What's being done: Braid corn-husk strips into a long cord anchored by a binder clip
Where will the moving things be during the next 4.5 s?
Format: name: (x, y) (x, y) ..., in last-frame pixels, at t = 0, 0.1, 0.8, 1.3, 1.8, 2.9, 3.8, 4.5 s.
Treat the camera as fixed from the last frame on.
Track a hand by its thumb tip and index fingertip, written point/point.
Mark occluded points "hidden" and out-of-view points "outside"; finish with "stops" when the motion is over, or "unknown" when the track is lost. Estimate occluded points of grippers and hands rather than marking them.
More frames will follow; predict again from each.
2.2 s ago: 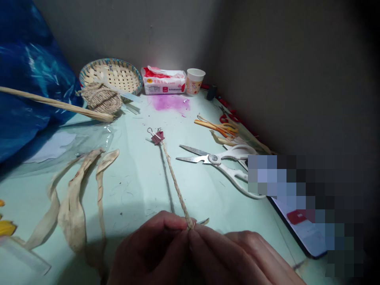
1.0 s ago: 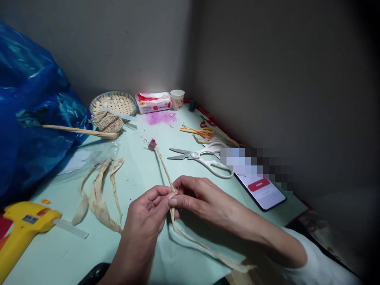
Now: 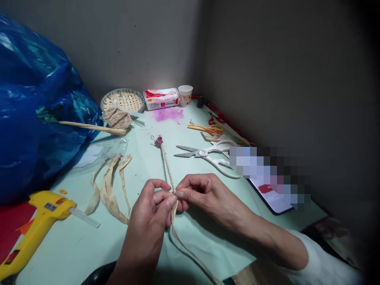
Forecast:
braided corn-husk cord: (168, 169) (168, 169) (169, 172) (172, 166) (173, 167) (173, 167) (165, 170) (158, 167)
left hand: (178, 191)/(170, 190) (177, 192)/(173, 192) (189, 229)/(196, 219) (188, 182)/(186, 191) (188, 187)/(185, 191) (186, 182)/(180, 186) (180, 187)/(174, 193) (174, 183)/(170, 191)
right hand: (176, 190)/(177, 203) (176, 191)/(178, 202) (175, 194)/(179, 200) (179, 187)/(182, 195) (185, 187)/(184, 198) (179, 194)/(183, 198) (177, 201)/(183, 203) (175, 196)/(182, 200)

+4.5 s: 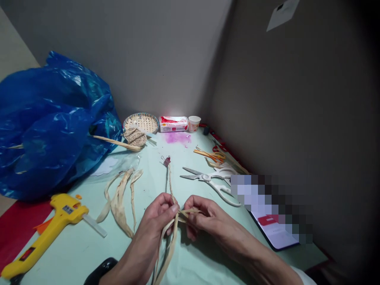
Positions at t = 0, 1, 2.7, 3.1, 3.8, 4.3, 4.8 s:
long corn-husk strip: hidden hidden (180, 189) (181, 191) (228, 273) (221, 272) (219, 273)
long corn-husk strip: hidden hidden (166, 245) (161, 246) (153, 263) (158, 255) hidden
left hand: (182, 201)/(178, 208) (184, 206)/(179, 210) (180, 206)/(173, 212) (179, 204)/(172, 209) (180, 209)/(175, 212) (185, 211)/(177, 211) (184, 212)/(177, 211)
right hand: (184, 212)/(188, 217) (184, 204)/(190, 214) (168, 154)/(170, 152) (169, 160)/(172, 157) (178, 209)/(181, 217) (183, 213)/(183, 224) (179, 211)/(180, 218)

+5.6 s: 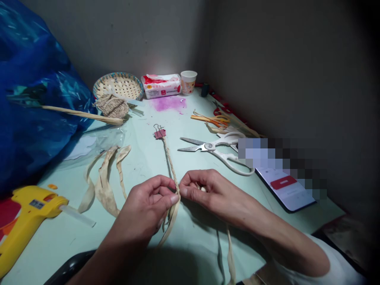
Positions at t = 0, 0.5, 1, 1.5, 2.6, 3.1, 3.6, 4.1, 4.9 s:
long corn-husk strip: (230, 253) (231, 251) (251, 231) (236, 248) (243, 252) (245, 254) (245, 253) (247, 254) (246, 256)
right hand: (181, 189)/(184, 200) (190, 185)/(188, 188) (213, 166)/(210, 173) (187, 192)/(186, 194) (184, 189)/(184, 199) (185, 189)/(183, 197) (185, 187)/(184, 196) (185, 187)/(185, 196) (178, 195)/(182, 195)

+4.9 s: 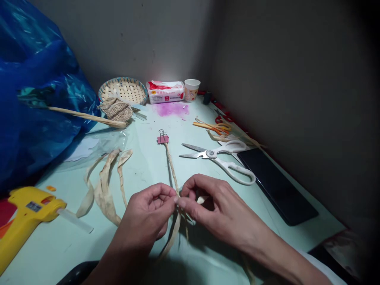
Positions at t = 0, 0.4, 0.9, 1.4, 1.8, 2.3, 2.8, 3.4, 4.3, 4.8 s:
long corn-husk strip: (248, 271) (240, 271) (251, 273) (252, 272) (251, 274) hidden hidden hidden hidden hidden
left hand: (184, 194)/(176, 202) (184, 192)/(176, 201) (183, 193)/(176, 204) (184, 193)/(178, 197) (180, 196)/(178, 197) (182, 199)/(182, 201) (184, 197)/(180, 198) (181, 195)/(178, 193) (186, 194)/(178, 195) (187, 195)/(180, 197)
right hand: (179, 202)/(183, 203) (185, 202)/(180, 211) (186, 199)/(182, 210) (184, 205)/(182, 220) (185, 205)/(187, 219) (188, 206)/(188, 219) (188, 207)/(190, 221) (188, 206)/(188, 220) (185, 208)/(186, 223) (183, 215)/(181, 229)

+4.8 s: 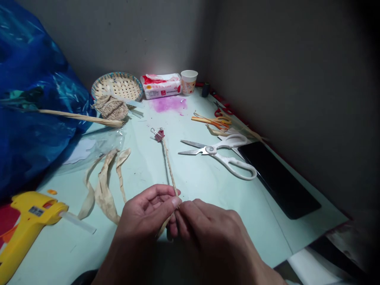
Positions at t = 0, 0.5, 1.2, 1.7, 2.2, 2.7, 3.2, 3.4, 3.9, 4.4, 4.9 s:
long corn-husk strip: hidden hidden hidden (233, 269) (239, 263) (236, 258) (240, 264) (239, 263) (240, 263) (233, 263) (210, 255)
long corn-husk strip: hidden (205, 253) (194, 256) (204, 264) (153, 250) (144, 270) (150, 272) (141, 271) (143, 271) stops
left hand: (186, 195)/(180, 196) (184, 196)/(178, 195) (183, 198)/(176, 189) (186, 200)/(179, 190) (166, 186)/(169, 186) (171, 179)/(173, 186) (186, 187)/(179, 196) (184, 187)/(178, 193) (184, 187)/(177, 195) stops
right hand: (184, 214)/(182, 227) (186, 199)/(184, 209) (179, 193)/(179, 198) (179, 191)/(177, 197) (183, 192)/(180, 201) (182, 195)/(180, 203) (189, 193)/(186, 203) (190, 193)/(188, 203) (192, 191)/(190, 192) (200, 185)/(191, 192) (190, 191)/(188, 193)

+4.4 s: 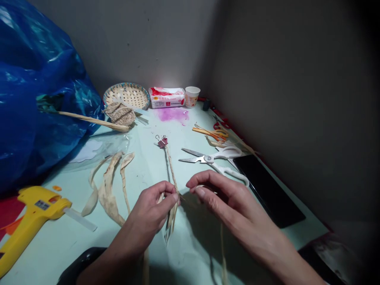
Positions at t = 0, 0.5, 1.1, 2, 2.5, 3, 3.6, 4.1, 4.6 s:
long corn-husk strip: (224, 253) (205, 251) (196, 254) (183, 257) (191, 281) (197, 276) (195, 279) (197, 272) (207, 259)
long corn-husk strip: (146, 268) (145, 266) (147, 268) (150, 277) outside outside outside outside outside
left hand: (183, 190)/(178, 199) (181, 191)/(178, 198) (180, 189)/(176, 197) (181, 190)/(176, 196) (174, 194)/(173, 202) (173, 198)/(171, 204) (175, 201)/(169, 208) (176, 213)/(183, 215) (179, 191)/(178, 190)
right hand: (199, 188)/(191, 194) (190, 194)/(187, 195) (186, 205)/(178, 208) (180, 195)/(177, 193) (174, 194)/(172, 204) (175, 197)/(175, 201) (179, 200)/(177, 203) (179, 197)/(178, 198) (180, 194)/(182, 195)

